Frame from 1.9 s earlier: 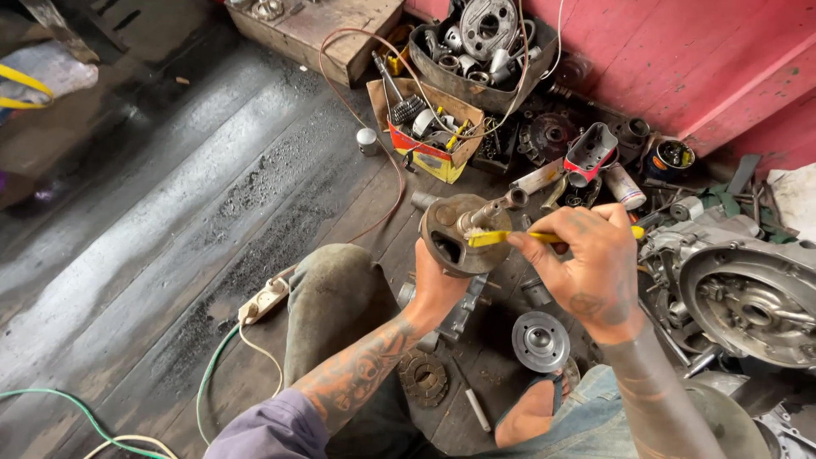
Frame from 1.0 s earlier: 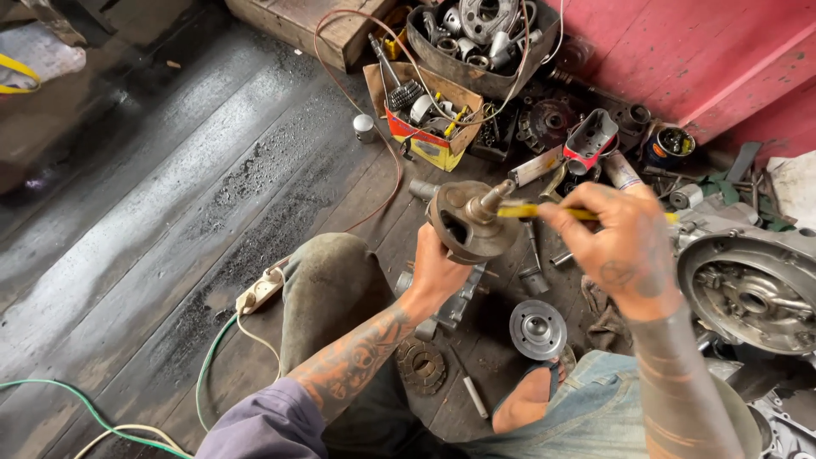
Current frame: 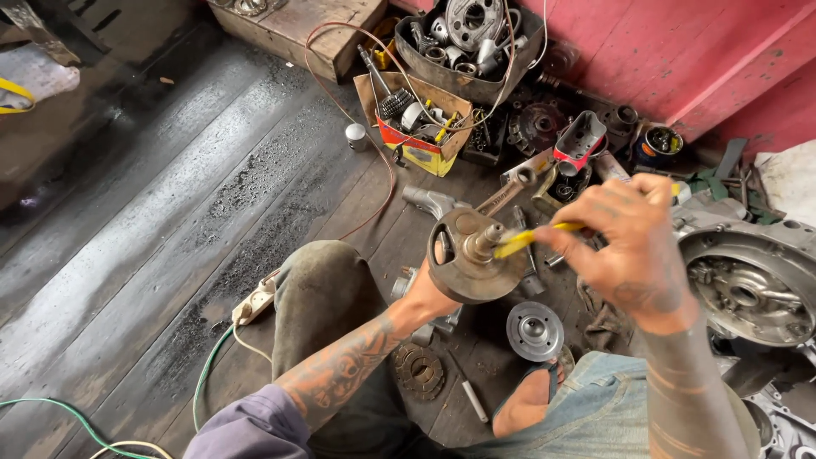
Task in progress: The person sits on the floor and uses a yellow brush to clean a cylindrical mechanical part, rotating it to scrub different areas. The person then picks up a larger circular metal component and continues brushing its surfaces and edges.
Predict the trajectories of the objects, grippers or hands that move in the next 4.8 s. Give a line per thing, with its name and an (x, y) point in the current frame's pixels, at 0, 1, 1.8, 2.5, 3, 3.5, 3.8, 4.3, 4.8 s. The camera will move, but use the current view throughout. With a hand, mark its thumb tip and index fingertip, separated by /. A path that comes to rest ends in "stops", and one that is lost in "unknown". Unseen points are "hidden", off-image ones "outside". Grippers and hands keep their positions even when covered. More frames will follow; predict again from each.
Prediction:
metal crankshaft with connecting rod: (474, 255) (468, 286) (483, 276) (484, 299) (489, 308) (483, 303) (484, 310) (479, 297) (476, 298)
yellow-handled wire brush: (564, 228) (566, 216) (596, 223) (578, 262) (590, 266) (584, 273) (591, 265) (575, 266) (558, 252)
left hand: (499, 275)/(490, 235) (482, 309)/(502, 262) (477, 298)/(480, 277) (473, 316)/(481, 279) (473, 319)/(473, 285) (468, 311)/(469, 278) (466, 317)/(466, 285) (474, 319)/(484, 275) (471, 318)/(489, 269)
right hand: (535, 233)/(557, 232) (532, 229)/(553, 230) (572, 229)/(577, 234) (555, 279)/(579, 286) (557, 294)/(572, 300) (559, 291)/(583, 297) (563, 279)/(587, 283) (558, 270)/(577, 270) (535, 259)/(544, 265)

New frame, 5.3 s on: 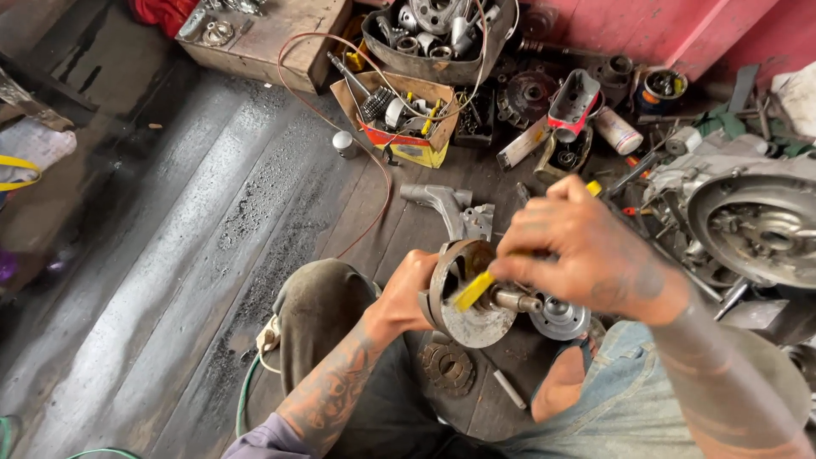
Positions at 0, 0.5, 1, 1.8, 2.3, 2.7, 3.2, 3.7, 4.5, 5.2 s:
metal crankshaft with connecting rod: (468, 293) (471, 289) (460, 265) (423, 225) (422, 236) (423, 255) (414, 246) (425, 262) (437, 274) (442, 272)
yellow-handled wire brush: (516, 252) (528, 239) (544, 215) (529, 256) (539, 245) (501, 246) (540, 229) (525, 215) (541, 232) (569, 219)
left hand: (465, 316)/(456, 286) (468, 308)/(465, 268) (469, 281)/(464, 230) (447, 243)/(435, 213) (448, 245)/(428, 208) (457, 250)/(446, 219) (460, 254)/(448, 227) (468, 268)/(462, 236) (461, 280)/(456, 237) (466, 284)/(458, 245)
right hand: (502, 262)/(516, 262) (512, 251)/(525, 250) (517, 228)/(529, 233) (541, 278)/(481, 229) (554, 258)/(491, 229) (513, 258)/(450, 240) (539, 241)/(497, 235) (510, 239)/(486, 240) (520, 246)/(504, 235) (519, 248)/(500, 239)

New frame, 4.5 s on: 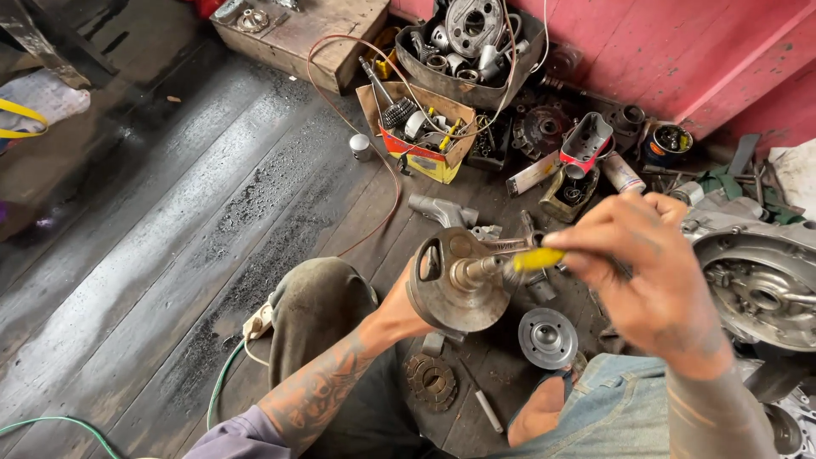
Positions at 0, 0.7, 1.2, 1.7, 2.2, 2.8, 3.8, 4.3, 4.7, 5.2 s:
metal crankshaft with connecting rod: (459, 280) (464, 279) (463, 280) (463, 275) (455, 262) (457, 252) (473, 236) (463, 235) (472, 244) (475, 254)
yellow-handled wire brush: (574, 250) (604, 241) (589, 244) (602, 237) (557, 263) (549, 245) (595, 250) (596, 246) (553, 277) (581, 270)
left hand: (482, 290)/(483, 248) (487, 294)/(484, 255) (486, 295)/(482, 255) (484, 293)/(480, 252) (493, 277)/(490, 258) (489, 262)/(488, 258) (512, 240)/(508, 220) (513, 249)/(508, 227) (509, 259)/(506, 234) (509, 273)/(507, 244)
right hand: (551, 261)/(538, 247) (551, 261)/(534, 250) (551, 260)/(535, 249) (552, 253)/(537, 243) (537, 279)/(542, 259) (510, 256)/(523, 249) (539, 249)/(551, 251) (539, 248)/(549, 252) (520, 269)/(528, 281) (534, 270)/(540, 272)

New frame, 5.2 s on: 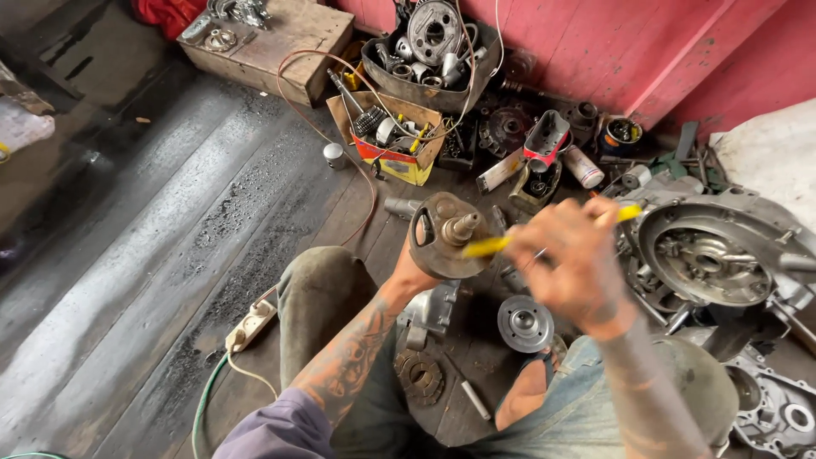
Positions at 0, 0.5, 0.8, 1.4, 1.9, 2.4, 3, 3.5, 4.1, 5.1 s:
metal crankshaft with connecting rod: (451, 236) (462, 248) (463, 254) (460, 255) (461, 245) (466, 248) (458, 248) (466, 264) (477, 268) (474, 235)
yellow-handled wire brush: (546, 235) (560, 223) (565, 229) (529, 259) (546, 245) (558, 232) (531, 263) (556, 231) (573, 206) (511, 251)
left hand: (483, 250)/(480, 224) (486, 274)/(487, 246) (477, 281)/(481, 242) (476, 282)/(480, 241) (478, 279)/(481, 236) (481, 282)/(485, 236) (476, 286)/(482, 238) (474, 289)/(481, 241) (474, 288)/(480, 255) (473, 275)/(476, 284)
right hand: (505, 239)/(511, 240) (518, 236)/(527, 235) (517, 252)/(525, 251) (503, 269)/(513, 269) (512, 254)/(520, 252) (522, 256)/(524, 250) (511, 269)/(511, 271) (532, 244)/(533, 239) (546, 221)/(546, 207) (470, 264)/(495, 226)

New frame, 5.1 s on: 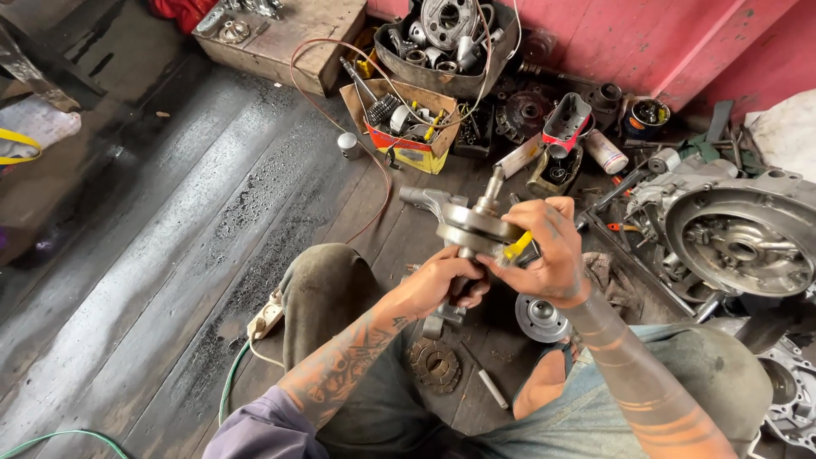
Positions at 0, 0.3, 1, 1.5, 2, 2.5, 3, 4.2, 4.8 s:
metal crankshaft with connecting rod: (479, 229) (501, 215) (501, 259) (478, 266) (473, 252) (463, 255) (443, 246) (445, 227) (448, 242)
yellow-handled wire brush: (518, 246) (550, 216) (556, 216) (524, 232) (523, 242) (562, 239) (533, 231) (550, 245) (528, 238)
left hand: (479, 270)/(481, 280) (486, 250)/(495, 291) (503, 294)/(509, 254) (507, 288)/(515, 234) (508, 294)/(510, 224) (504, 286)/(498, 238) (482, 261)/(481, 223) (463, 220)/(463, 194) (488, 232)/(481, 217)
right hand: (475, 260)/(502, 221) (500, 231)/(532, 215) (524, 222)/(527, 231) (496, 231)/(506, 247) (497, 228)/(507, 260) (571, 236)/(543, 219) (494, 245)/(504, 245) (498, 238)/(508, 240) (485, 243)/(491, 246)

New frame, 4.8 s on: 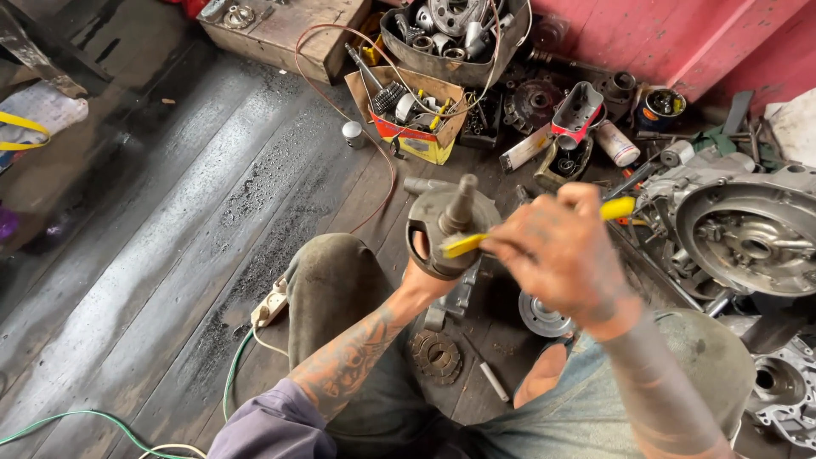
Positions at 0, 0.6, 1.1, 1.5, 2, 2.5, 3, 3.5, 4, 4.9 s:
metal crankshaft with connecting rod: (451, 231) (457, 247) (450, 236) (459, 240) (456, 238) (459, 248) (456, 249) (451, 246) (457, 245) (466, 246)
yellow-handled wire brush: (535, 228) (557, 223) (552, 259) (540, 256) (551, 239) (565, 211) (553, 222) (548, 232) (553, 230) (573, 230)
left hand: (493, 221)/(487, 205) (505, 242)/(498, 213) (484, 257)/(496, 194) (479, 264)/(466, 223) (503, 251)/(499, 191) (500, 249)/(487, 189) (495, 266)/(477, 202) (495, 256)/(491, 225) (499, 253)/(489, 190) (480, 273)/(477, 232)
right hand: (489, 232)/(496, 236) (510, 233)/(525, 232) (499, 250)/(507, 253) (490, 253)/(500, 254) (501, 247)/(507, 241) (513, 233)/(519, 227) (512, 235)/(521, 229) (503, 237)/(513, 227) (504, 240)/(514, 234) (516, 224)/(528, 223)

